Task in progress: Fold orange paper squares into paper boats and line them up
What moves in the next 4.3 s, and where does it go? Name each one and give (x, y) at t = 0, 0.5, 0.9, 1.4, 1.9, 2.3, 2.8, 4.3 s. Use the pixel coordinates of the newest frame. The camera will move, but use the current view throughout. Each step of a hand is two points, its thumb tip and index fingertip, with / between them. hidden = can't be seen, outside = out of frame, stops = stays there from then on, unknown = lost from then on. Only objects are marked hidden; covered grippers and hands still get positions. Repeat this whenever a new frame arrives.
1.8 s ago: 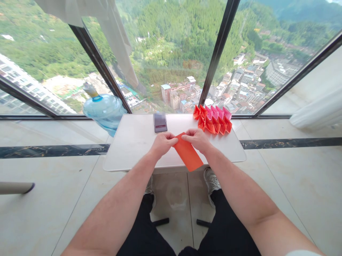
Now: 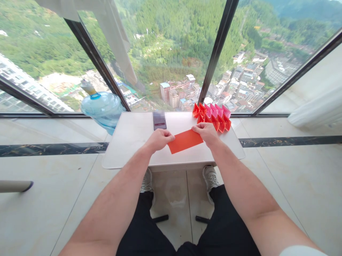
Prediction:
left hand: (175, 138)/(173, 142) (165, 137)/(163, 141) (178, 147)/(182, 145) (180, 147)/(183, 143) stops
right hand: (192, 127)/(194, 130) (190, 129)/(192, 132) (186, 139)/(186, 135) (188, 141)/(185, 143) (187, 145)/(184, 146) (190, 147)/(183, 146) stops

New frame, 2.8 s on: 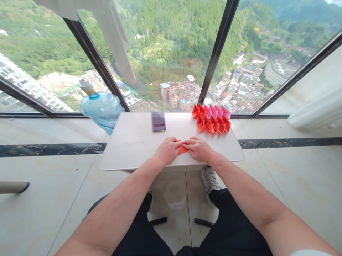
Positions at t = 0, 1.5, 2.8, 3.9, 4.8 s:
orange paper sheet: (182, 149) (182, 148) (183, 149) (182, 142) (181, 140)
right hand: (188, 148)/(182, 148) (188, 148)/(182, 148) (182, 145)/(177, 141) (191, 147)/(190, 148) (188, 146)/(188, 148)

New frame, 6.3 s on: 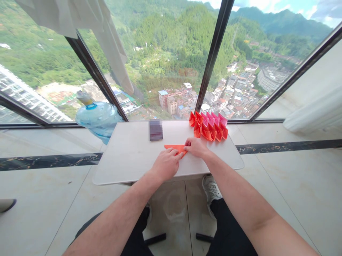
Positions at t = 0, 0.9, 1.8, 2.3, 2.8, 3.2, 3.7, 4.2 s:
orange paper sheet: (179, 149) (179, 149) (179, 149) (179, 149) (180, 149) (180, 149) (180, 155) (179, 156)
left hand: (178, 161)/(184, 154) (177, 161)/(185, 152) (178, 161)/(184, 153) (178, 161)/(185, 154) (178, 159)/(184, 156) (178, 160)/(185, 155) (173, 153)/(177, 147) (175, 157)/(173, 153)
right hand: (186, 149)/(186, 148) (185, 148)/(186, 148) (191, 152)/(190, 148) (191, 154)/(188, 153) (186, 160)/(183, 161) (196, 149)/(194, 151) (185, 152)/(186, 153) (184, 153)/(181, 149)

